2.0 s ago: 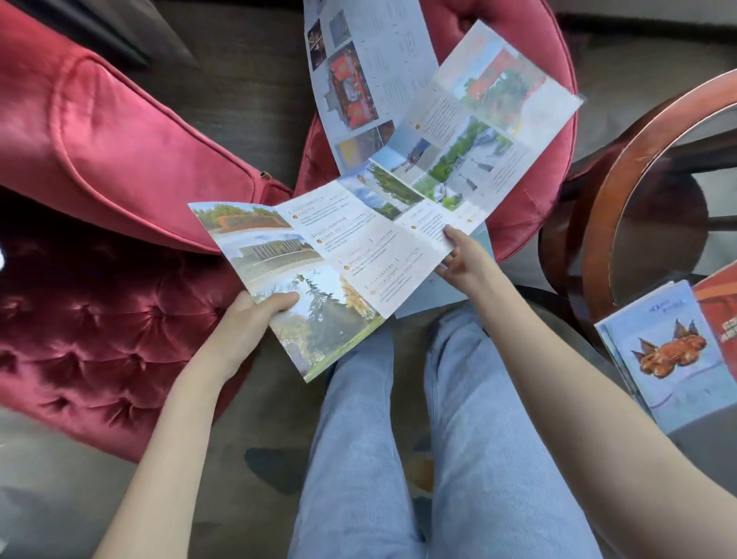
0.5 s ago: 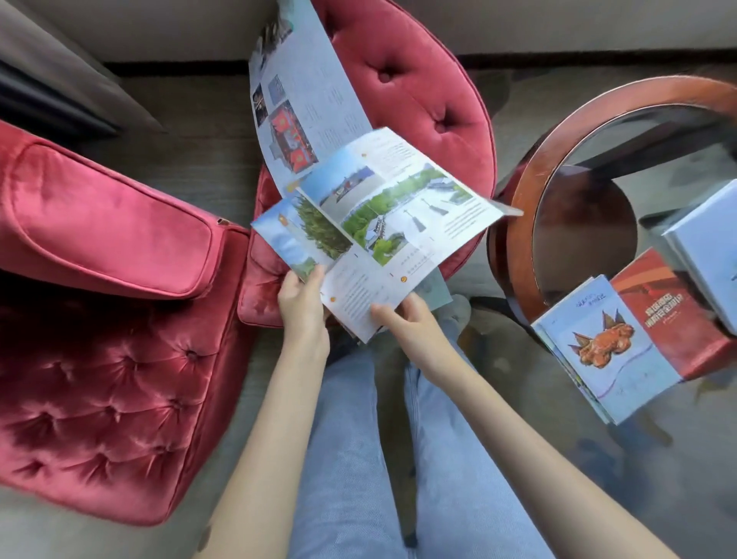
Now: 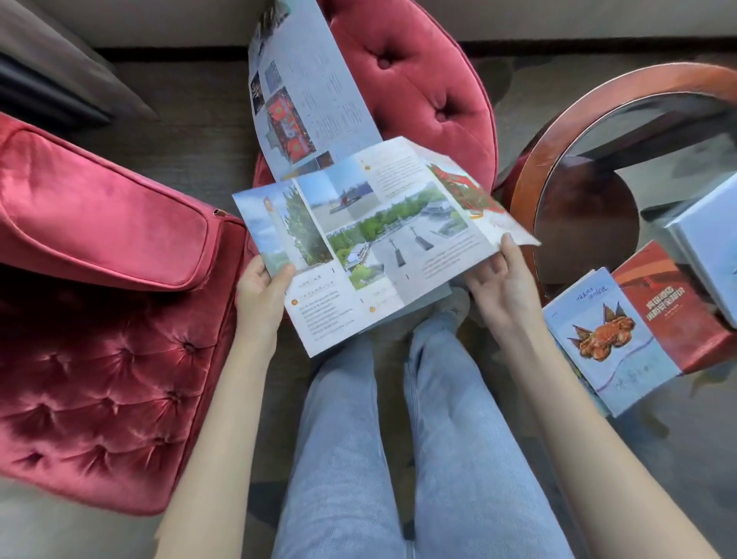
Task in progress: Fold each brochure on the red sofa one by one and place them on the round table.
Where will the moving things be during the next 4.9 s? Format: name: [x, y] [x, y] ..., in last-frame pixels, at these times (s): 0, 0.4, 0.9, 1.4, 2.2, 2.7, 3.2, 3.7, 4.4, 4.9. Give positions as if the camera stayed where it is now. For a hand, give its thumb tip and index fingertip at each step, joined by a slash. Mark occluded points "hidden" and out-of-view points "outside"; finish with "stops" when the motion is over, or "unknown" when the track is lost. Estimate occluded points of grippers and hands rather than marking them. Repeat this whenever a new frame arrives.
white brochure with red gate cover: [374, 240] [357, 234] [363, 240] [419, 216] [613, 338] [613, 344] [603, 344] [600, 346] [606, 352] [605, 345]
left hand: [292, 268]/[291, 252] [314, 258]/[318, 257] [324, 248]/[331, 244] [405, 261]/[383, 259] [559, 307]/[556, 305] [567, 312]/[565, 308] [564, 312]/[561, 292] [632, 333]/[650, 315] [624, 338]/[647, 321] [615, 345]/[640, 322]
right hand: [497, 236]/[484, 228] [382, 295]/[384, 273] [371, 309]/[381, 290] [507, 285]/[489, 259] [642, 401]/[652, 382] [646, 403]/[649, 391] [632, 392]/[632, 388] [626, 406]/[590, 394] [615, 401]/[588, 387] [630, 346]/[645, 332]

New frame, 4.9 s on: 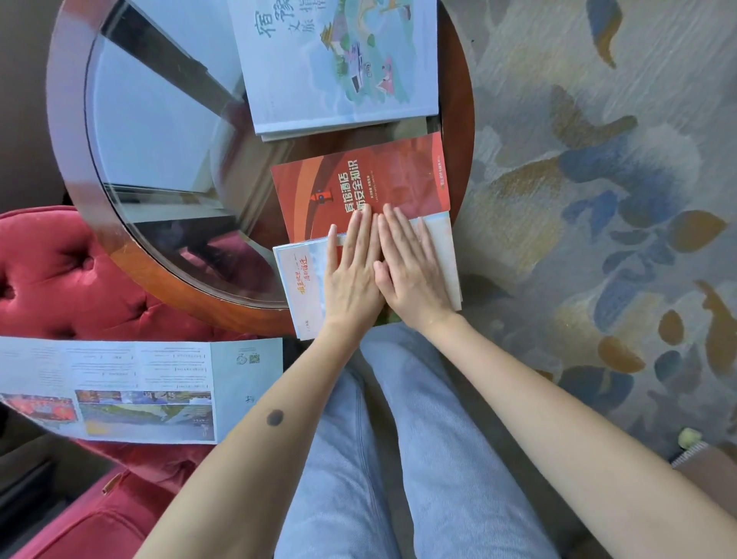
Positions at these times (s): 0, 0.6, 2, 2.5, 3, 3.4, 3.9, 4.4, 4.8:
white brochure with red gate cover: [371, 274] [368, 271] [396, 243] stops
light blue brochure with temple roof cover: [121, 390] [121, 390] [83, 396] [137, 376] [111, 388] [116, 394] [129, 386] [137, 373] [142, 377]
left hand: [382, 257]/[372, 216] [378, 253]/[369, 210] [202, 395]/[202, 371] [221, 441]/[216, 451] [207, 465]/[169, 472] [242, 494]/[239, 490] [186, 461]/[180, 459] [196, 442]/[153, 436] [185, 421]/[136, 408]
right hand: [380, 256]/[385, 217] [378, 251]/[383, 211] [222, 365]/[213, 359] [223, 358]/[217, 334] [205, 376]/[201, 373] [260, 408]/[257, 402] [204, 379]/[187, 352] [194, 375]/[179, 342] [171, 374]/[178, 352]

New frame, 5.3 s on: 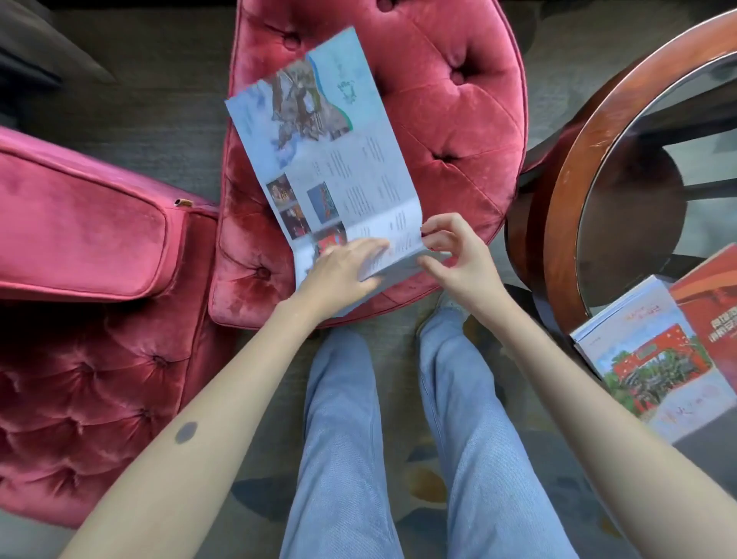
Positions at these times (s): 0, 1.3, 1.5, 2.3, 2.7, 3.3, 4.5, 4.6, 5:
light blue brochure with temple roof cover: [334, 179] [435, 213] [450, 181] [486, 249] [644, 314] [640, 368] [649, 359] stops
left hand: [381, 273]/[387, 237] [430, 266]/[423, 256] [442, 265]/[426, 260] [480, 255]/[489, 248] [631, 381]/[647, 367] [583, 378]/[615, 350] [665, 348]/[686, 315] [666, 344]/[688, 312] [652, 305]/[666, 267]
right hand: [420, 260]/[421, 232] [480, 277]/[461, 265] [509, 259]/[490, 251] [595, 255]/[546, 279] [683, 347]/[677, 323] [665, 410]/[669, 397] [672, 349]/[692, 328] [674, 350]/[695, 329] [686, 381]/[715, 362]

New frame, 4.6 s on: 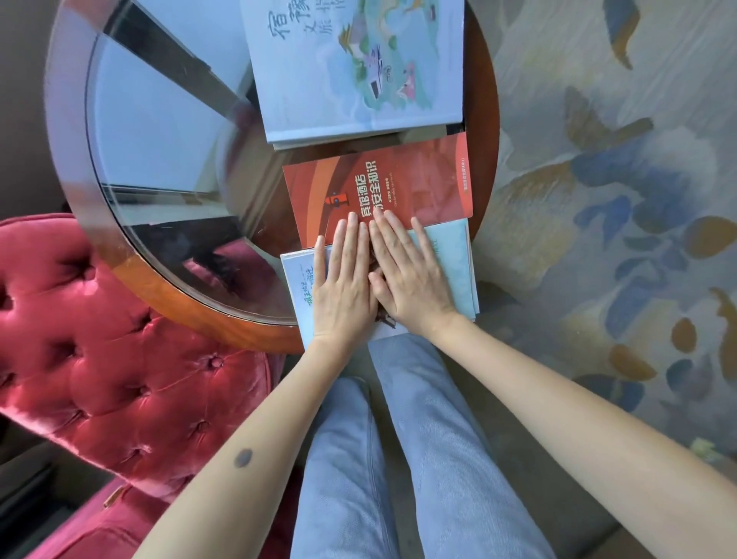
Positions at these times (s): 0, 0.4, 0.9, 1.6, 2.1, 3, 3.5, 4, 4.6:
light blue brochure with temple roof cover: [380, 282] [377, 286] [378, 285] [383, 290] [378, 299] [358, 35] [356, 46] [360, 30] [360, 30]
red fire safety pamphlet: [378, 187] [378, 187] [378, 187] [378, 187] [378, 187] [378, 187] [378, 187] [371, 196] [384, 109]
left hand: [367, 266]/[352, 224] [318, 262]/[293, 227] [318, 263]/[294, 227] [327, 315]/[302, 278] [301, 308]/[283, 292] [240, 44]/[249, 35] [243, 45]/[231, 29] [309, 215]/[277, 205] [260, 105]/[262, 103]
right hand: [373, 265]/[377, 222] [425, 257]/[428, 213] [443, 250]/[450, 205] [455, 270]/[453, 268] [446, 287]/[447, 283] [462, 38]/[461, 34] [454, 53]/[469, 46] [440, 205]/[471, 172] [494, 111]/[495, 104]

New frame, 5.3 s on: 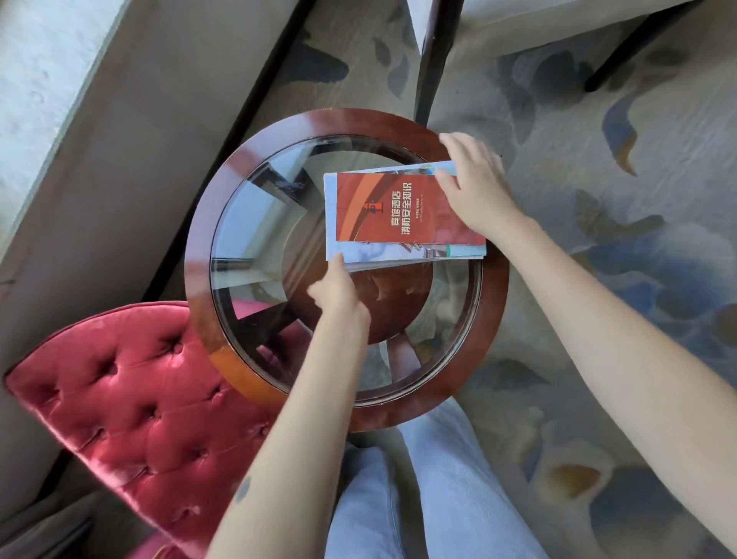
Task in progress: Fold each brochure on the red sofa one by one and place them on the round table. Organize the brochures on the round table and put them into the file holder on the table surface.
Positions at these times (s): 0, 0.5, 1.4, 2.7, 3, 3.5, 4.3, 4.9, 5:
light blue brochure with temple roof cover: [397, 250] [404, 279] [460, 388] [379, 263] [384, 267] [369, 262] [402, 225] hidden hidden
red fire safety pamphlet: [405, 209] [401, 236] [431, 366] [326, 288] [326, 291] [320, 294] [286, 253] hidden hidden
stack of pale blue guide booklets: [386, 265] [334, 269] [391, 328] [292, 266] [298, 264] [278, 255] hidden hidden hidden
left hand: [343, 255]/[332, 272] [390, 245]/[391, 254] [414, 365]/[382, 342] [326, 302]/[274, 264] [319, 305]/[281, 270] [307, 303]/[280, 279] [235, 266]/[203, 199] unknown
right hand: [441, 164]/[445, 135] [429, 208]/[436, 183] [444, 382]/[458, 379] [358, 296]/[374, 249] [356, 296]/[376, 253] [354, 289]/[367, 255] [348, 263]/[437, 135] unknown

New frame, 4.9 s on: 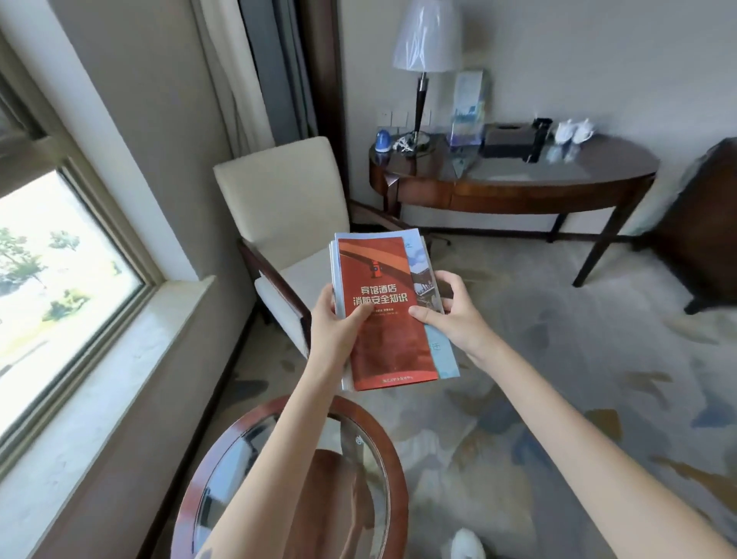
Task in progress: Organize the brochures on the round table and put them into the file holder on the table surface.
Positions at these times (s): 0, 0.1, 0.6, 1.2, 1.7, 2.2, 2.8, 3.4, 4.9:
light blue brochure with temple roof cover: [423, 294] [448, 272] [526, 173] [519, 119] [526, 117] [503, 132] [487, 154] [487, 150] [528, 156]
red fire safety pamphlet: [385, 311] [410, 289] [495, 184] [496, 125] [508, 124] [489, 136] [476, 158] [478, 155] [515, 157]
stack of pale blue guide booklets: [335, 277] [364, 250] [461, 157] [475, 103] [492, 108] [475, 123] [461, 148] [463, 147] [480, 154]
left hand: [371, 300]/[358, 285] [398, 278]/[385, 265] [486, 173]/[475, 166] [490, 118]/[482, 113] [504, 118]/[498, 114] [485, 133]/[479, 133] [472, 156]/[464, 158] [467, 151]/[454, 155] [505, 150]/[507, 152]
right hand: [409, 309]/[429, 276] [433, 289]/[454, 258] [512, 180]/[528, 161] [508, 123]/[523, 109] [518, 123]/[528, 112] [498, 135]/[503, 128] [484, 154]/[487, 151] [487, 146]/[487, 145] [525, 152]/[526, 154]

